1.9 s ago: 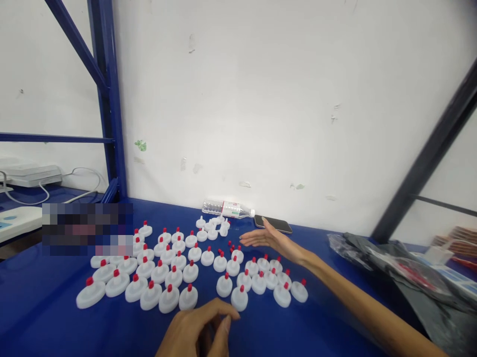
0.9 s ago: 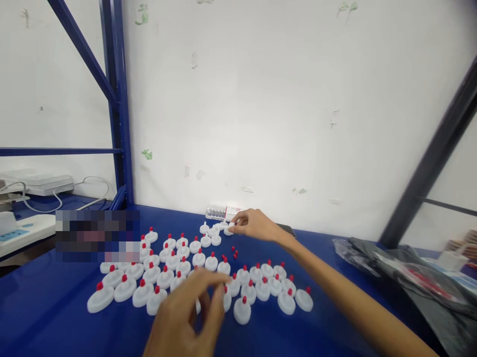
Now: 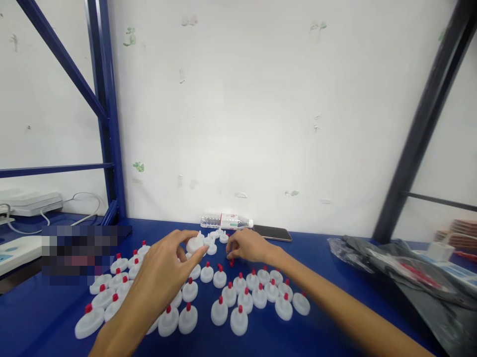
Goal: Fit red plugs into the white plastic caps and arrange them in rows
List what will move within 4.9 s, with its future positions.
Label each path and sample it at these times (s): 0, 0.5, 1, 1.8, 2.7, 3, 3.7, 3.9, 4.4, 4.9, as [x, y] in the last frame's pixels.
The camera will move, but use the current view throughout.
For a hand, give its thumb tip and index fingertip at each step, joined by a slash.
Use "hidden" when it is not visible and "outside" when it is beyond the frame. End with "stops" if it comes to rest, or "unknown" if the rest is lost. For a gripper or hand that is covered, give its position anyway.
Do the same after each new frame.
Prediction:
white plastic cap: [195, 244] [199, 247] [198, 248] [253, 253] [251, 257] stops
small red plug: hidden hidden hidden hidden [229, 263] [234, 256] [248, 241] [251, 246] stops
left hand: [204, 242]/[196, 235] [201, 247]/[197, 241] [205, 248]/[201, 245] [201, 237]/[200, 231] [196, 238]/[199, 239] [197, 239]/[199, 241] stops
right hand: [229, 259]/[229, 255] [210, 239]/[211, 240] [205, 240]/[206, 241] [250, 245]/[249, 249] [233, 267]/[231, 262] [236, 259]/[235, 260] [252, 242]/[247, 244] [254, 247]/[250, 246] [254, 254]/[249, 251] [225, 234]/[225, 231]

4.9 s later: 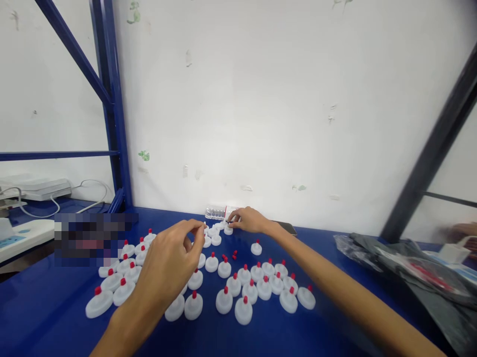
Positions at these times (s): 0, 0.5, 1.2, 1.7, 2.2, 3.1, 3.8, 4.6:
white plastic cap: [228, 229] [212, 235] [191, 233] [202, 237] [202, 234] [209, 235] [250, 238] [250, 238]
white plastic cap: hidden hidden hidden hidden hidden hidden [221, 225] [212, 234]
small red plug: hidden hidden [230, 224] [225, 214] [214, 216] [216, 233] [251, 230] [251, 230]
left hand: [205, 228]/[206, 233] [221, 237]/[216, 225] [190, 242]/[196, 236] [211, 238]/[209, 232] [215, 234]/[209, 229] [224, 241]/[214, 218] [213, 232]/[208, 216] [218, 234]/[212, 219]
right hand: [229, 226]/[229, 222] [220, 227]/[219, 231] [228, 228]/[228, 221] [225, 216]/[224, 217] [214, 222]/[212, 221] [223, 235]/[213, 233] [244, 228]/[243, 227] [216, 226]/[218, 227]

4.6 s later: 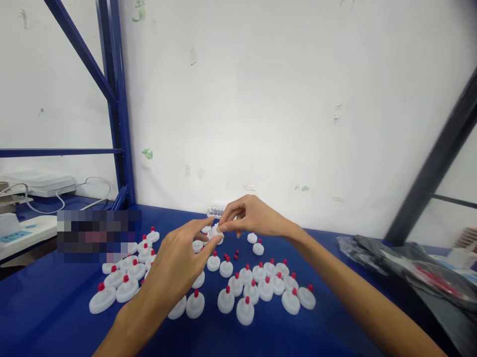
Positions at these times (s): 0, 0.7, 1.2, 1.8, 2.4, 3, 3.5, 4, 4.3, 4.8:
white plastic cap: [215, 232] [211, 230] [210, 232] [209, 227] [206, 223] [250, 220] [270, 241] stops
white plastic cap: hidden hidden hidden hidden hidden hidden [219, 238] [219, 238] [219, 238] [228, 231]
small red plug: [238, 235] [239, 231] [225, 209] [215, 218] [214, 219] hidden hidden hidden hidden hidden
left hand: [221, 233]/[215, 218] [216, 232]/[214, 225] [215, 234]/[214, 227] [216, 230]/[215, 222] [213, 225]/[209, 211] [213, 224]/[210, 208] [212, 228]/[215, 227] [212, 228]/[216, 225] [211, 228]/[215, 226] [211, 228]/[211, 224]
right hand: [220, 225]/[221, 226] [235, 233]/[233, 227] [230, 213]/[223, 213] [216, 214]/[208, 212] [218, 215]/[211, 215] [255, 216]/[249, 217] [272, 237]/[267, 237] [257, 220]/[262, 220] [226, 228]/[217, 228] [226, 227]/[225, 229]

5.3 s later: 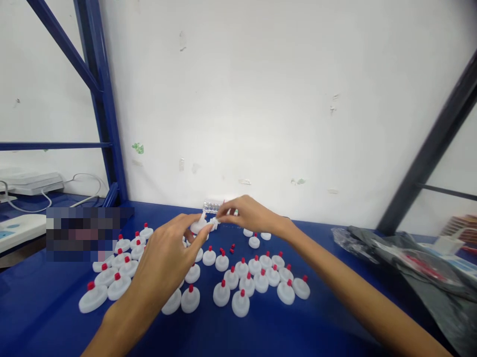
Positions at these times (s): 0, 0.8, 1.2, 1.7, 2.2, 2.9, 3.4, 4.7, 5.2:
white plastic cap: [199, 226] [202, 234] [205, 235] [210, 238] [231, 239] stops
white plastic cap: hidden hidden hidden hidden [209, 227] [205, 227] [195, 226] [220, 233] [237, 251]
small red plug: hidden [216, 219] [214, 225] [213, 230] [232, 232] stops
small red plug: hidden hidden hidden hidden [231, 251] [231, 251] [230, 249] [222, 222] [237, 244]
left hand: [211, 225]/[204, 220] [215, 233]/[205, 219] [218, 237]/[204, 214] [222, 241]/[209, 215] [199, 225]/[204, 218] [198, 224]/[200, 216] [196, 228]/[195, 215] [207, 231]/[201, 212] [197, 227]/[202, 218]
right hand: [221, 223]/[216, 223] [221, 223]/[216, 223] [217, 230]/[215, 226] [216, 238]/[213, 235] [231, 242]/[231, 235] [206, 222]/[209, 225] [231, 247]/[232, 246] [223, 229]/[221, 228] [238, 248]/[239, 242]

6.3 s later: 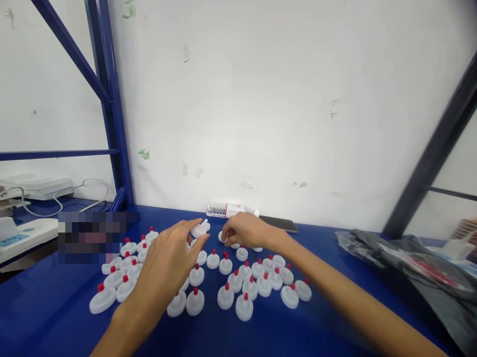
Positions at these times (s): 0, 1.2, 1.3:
white plastic cap: [200, 230] [202, 236] [208, 236]
left hand: [205, 232]/[202, 220] [212, 239]/[210, 223] [215, 238]/[206, 215]
right hand: [228, 242]/[225, 244] [209, 234]/[208, 231] [213, 232]/[212, 230]

